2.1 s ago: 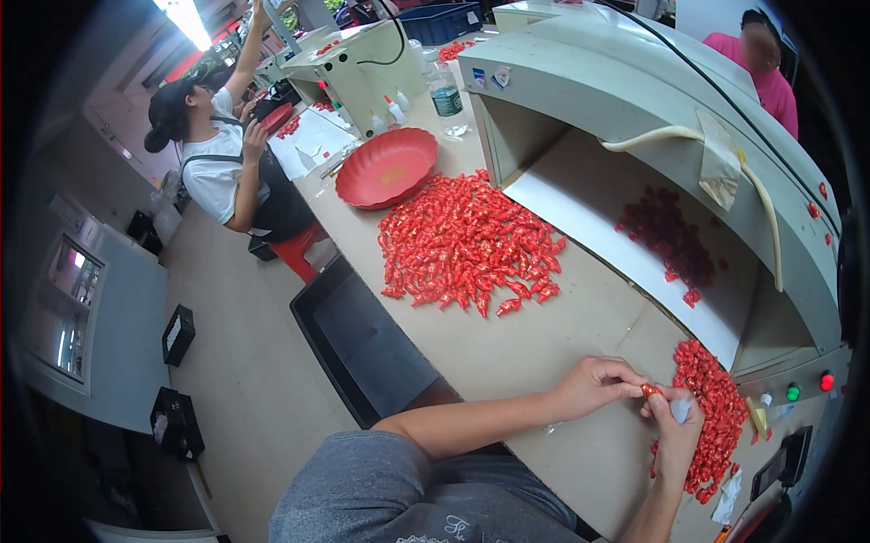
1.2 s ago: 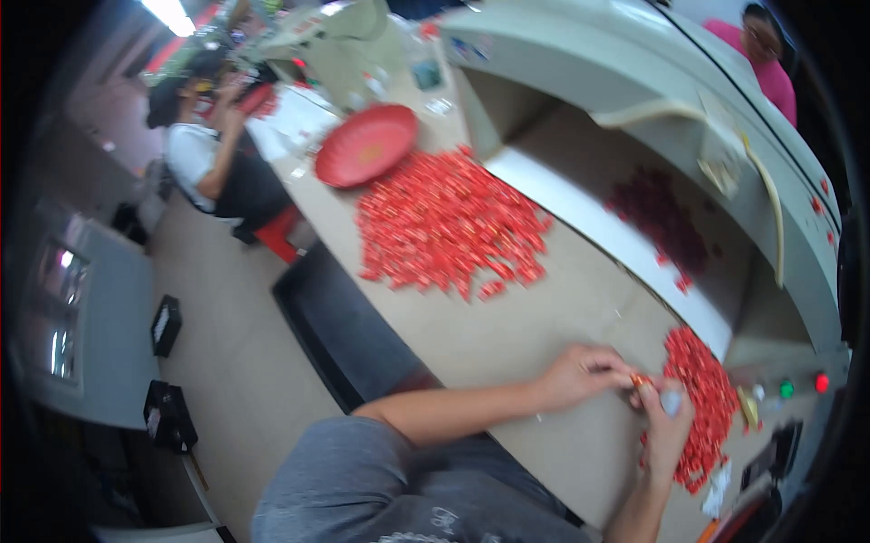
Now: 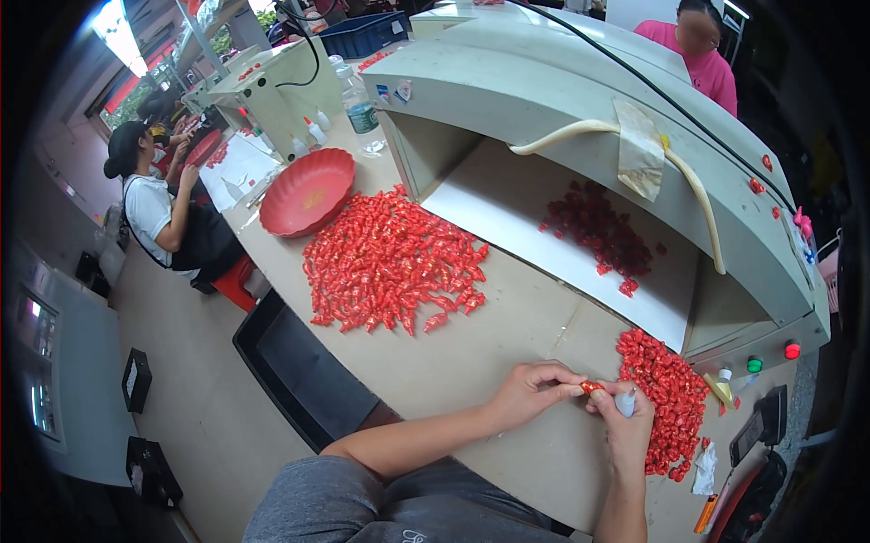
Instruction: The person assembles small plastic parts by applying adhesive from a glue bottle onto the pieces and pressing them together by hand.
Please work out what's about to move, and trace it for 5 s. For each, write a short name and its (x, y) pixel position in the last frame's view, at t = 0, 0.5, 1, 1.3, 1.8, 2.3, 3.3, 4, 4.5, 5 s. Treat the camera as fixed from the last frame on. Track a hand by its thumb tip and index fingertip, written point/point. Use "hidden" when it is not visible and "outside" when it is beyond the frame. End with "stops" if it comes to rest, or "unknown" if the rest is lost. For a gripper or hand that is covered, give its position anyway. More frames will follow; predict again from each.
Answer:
small white glue bottle: (625, 403) (629, 402) (650, 399) (626, 396) (645, 395) (635, 405) (619, 404) stops
joined red and gold plastic piece: (590, 387) (596, 385) (494, 302) (491, 294) stops
small red plastic cone part: hidden hidden hidden hidden (569, 334) (571, 373) (571, 376) (574, 374) stops
left hand: (575, 390)/(581, 381) (580, 390)/(587, 381) (496, 312)/(496, 294) (536, 228)/(530, 213) (560, 327)/(577, 319) (563, 358)/(583, 369) (566, 362)/(581, 374) (566, 364)/(577, 365) (566, 365)/(577, 368) (565, 366)/(573, 359)
right hand: (598, 392)/(598, 389) (603, 391)/(604, 388) (622, 390)/(624, 378) (603, 394)/(615, 385) (650, 395)/(646, 391) (631, 405)/(637, 399) (600, 406)/(620, 400) (601, 405)/(625, 398) unknown

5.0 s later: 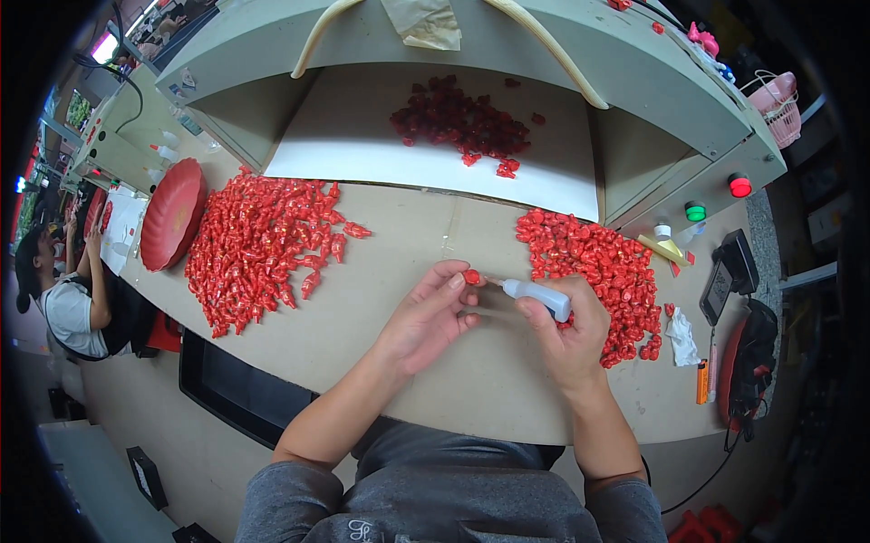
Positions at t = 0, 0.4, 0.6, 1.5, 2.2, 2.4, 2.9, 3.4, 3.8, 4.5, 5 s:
small white glue bottle: (538, 296) (552, 288) (594, 253) (537, 287) (563, 284) (558, 290) (557, 297) (544, 295) (556, 294) stops
small red plastic cone part: (472, 277) (468, 270) (445, 257) (474, 274) (495, 290) (496, 295) (496, 307) (485, 302) (501, 298) (505, 291) (504, 292)
small red and gold plastic part: hidden hidden hidden (494, 281) (512, 289) (507, 293) (508, 308) (495, 302) (513, 298) stops
left hand: (455, 279)/(463, 267) (452, 275)/(459, 261) (431, 260)/(447, 254) (454, 272)/(475, 271) (480, 295)/(492, 283) (483, 301)/(493, 289) (482, 315)/(492, 297) (478, 311)/(482, 294) (490, 307)/(494, 291) (493, 302)/(497, 288) unknown
right hand: (515, 306)/(539, 288) (538, 293)/(555, 284) (583, 259)/(595, 249) (502, 288)/(495, 270) (522, 288)/(518, 281) (516, 293)/(516, 286) (515, 305)/(516, 299) (508, 306)/(509, 301) (517, 298)/(520, 294) stops

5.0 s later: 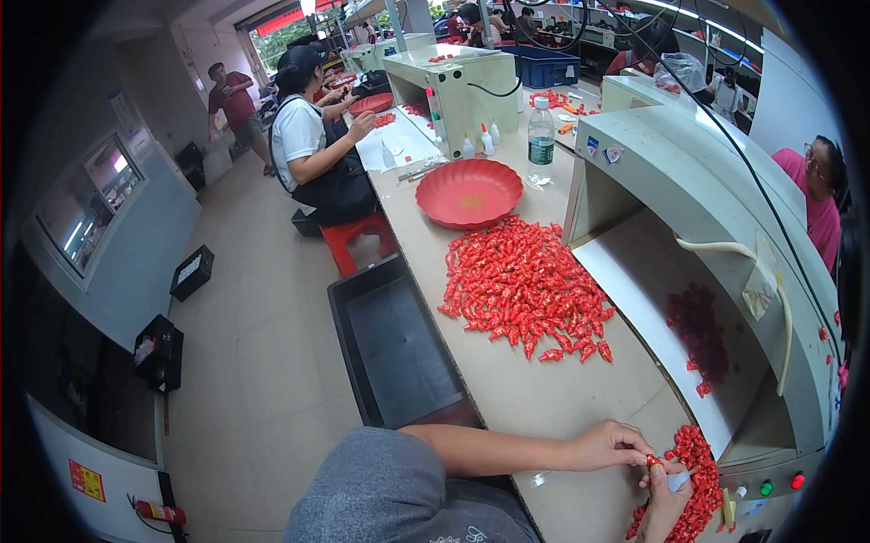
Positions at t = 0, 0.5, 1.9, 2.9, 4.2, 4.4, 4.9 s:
small red plastic cone part: (650, 461) (650, 461) (649, 461) (637, 451) (590, 365) stops
small red and gold plastic part: (658, 464) (657, 465) (656, 466) (644, 458) (599, 369) stops
right hand: (660, 467)/(661, 465) (659, 466)/(662, 462) (657, 468)/(658, 468) (651, 463)/(650, 458) (689, 476)/(683, 474) (688, 480)/(683, 478) (654, 474)/(670, 474)

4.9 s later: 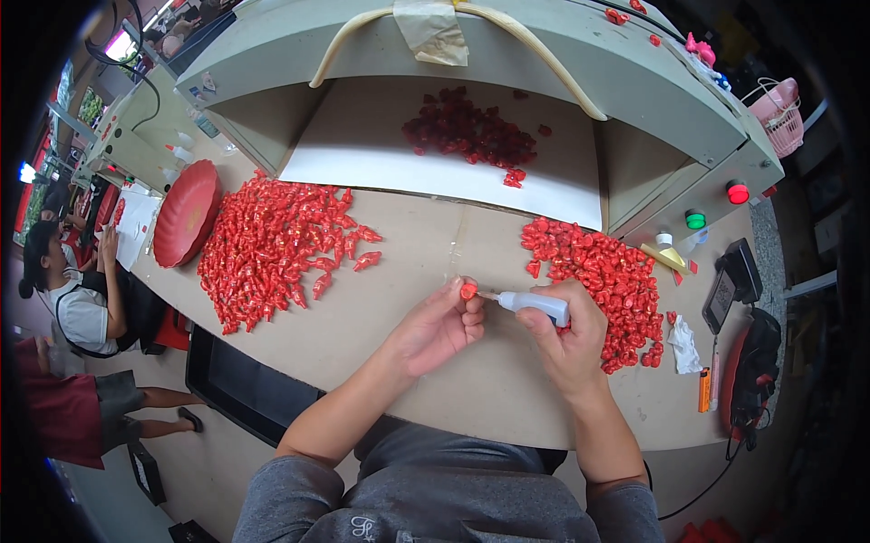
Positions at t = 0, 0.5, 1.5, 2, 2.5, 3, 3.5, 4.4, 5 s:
small white glue bottle: (537, 305) (533, 305) hidden hidden (579, 264) (539, 281) (545, 317) (547, 334) (548, 334)
small red plastic cone part: (468, 291) (470, 291) (474, 284) (473, 282) (456, 268) (439, 261) (476, 288) (487, 304) (487, 305)
left hand: (456, 277)/(469, 290) (458, 279)/(471, 292) (459, 286)/(464, 277) (457, 287)/(459, 276) (447, 272)/(458, 263) (419, 256)/(442, 259) (456, 278)/(473, 286) (473, 294)/(482, 293) (471, 295)/(484, 295)

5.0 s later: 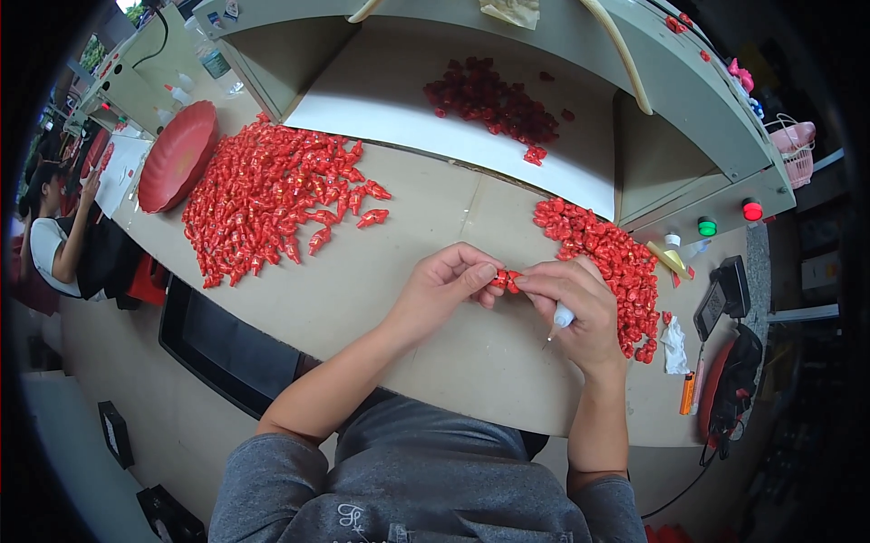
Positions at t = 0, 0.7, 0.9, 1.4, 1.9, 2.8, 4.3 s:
small white glue bottle: (563, 315) (567, 312) (558, 318) (558, 294) (567, 281) (568, 289) (583, 268)
left hand: (485, 266)/(496, 268) (480, 260)/(493, 278) (484, 264)/(496, 279) (487, 268)/(497, 268) (493, 283)/(500, 270) (498, 284)/(504, 269) (499, 179)/(503, 157)
right hand: (532, 295)/(526, 280) (533, 290)/(529, 275) (531, 296)/(522, 277) (520, 286)/(519, 261) (526, 278)/(525, 272) (524, 280)/(528, 275) (556, 257)/(560, 247)

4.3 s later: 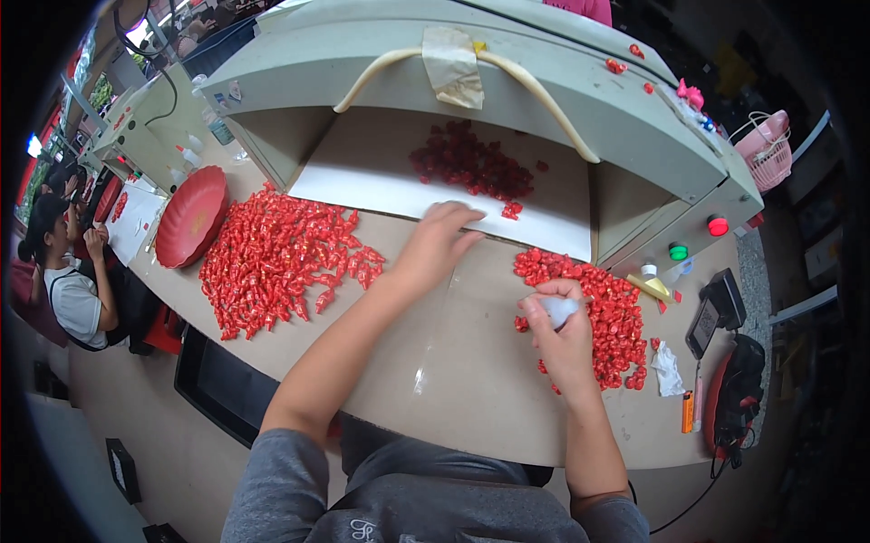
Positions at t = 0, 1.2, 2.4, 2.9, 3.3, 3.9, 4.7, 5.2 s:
small white glue bottle: (557, 310) (556, 301) (538, 318) (540, 316) (541, 316) (540, 318) (521, 332) (562, 309)
small red plastic cone part: hidden (476, 297) (482, 303) (482, 302) (482, 301) (481, 297) (438, 260) (489, 303)
left hand: (478, 237)/(480, 216) (460, 294)/(474, 287) (471, 297)/(483, 302) (471, 299)/(484, 300) (471, 298)/(483, 296) (467, 298)/(475, 286) (425, 265)/(437, 254) (475, 304)/(486, 296)
right hand: (531, 302)/(535, 293) (562, 297)/(557, 302) (519, 322)/(540, 311) (519, 320)/(539, 312) (519, 320)/(542, 311) (518, 321)/(540, 313) (528, 336)/(525, 314) (528, 307)/(524, 300)

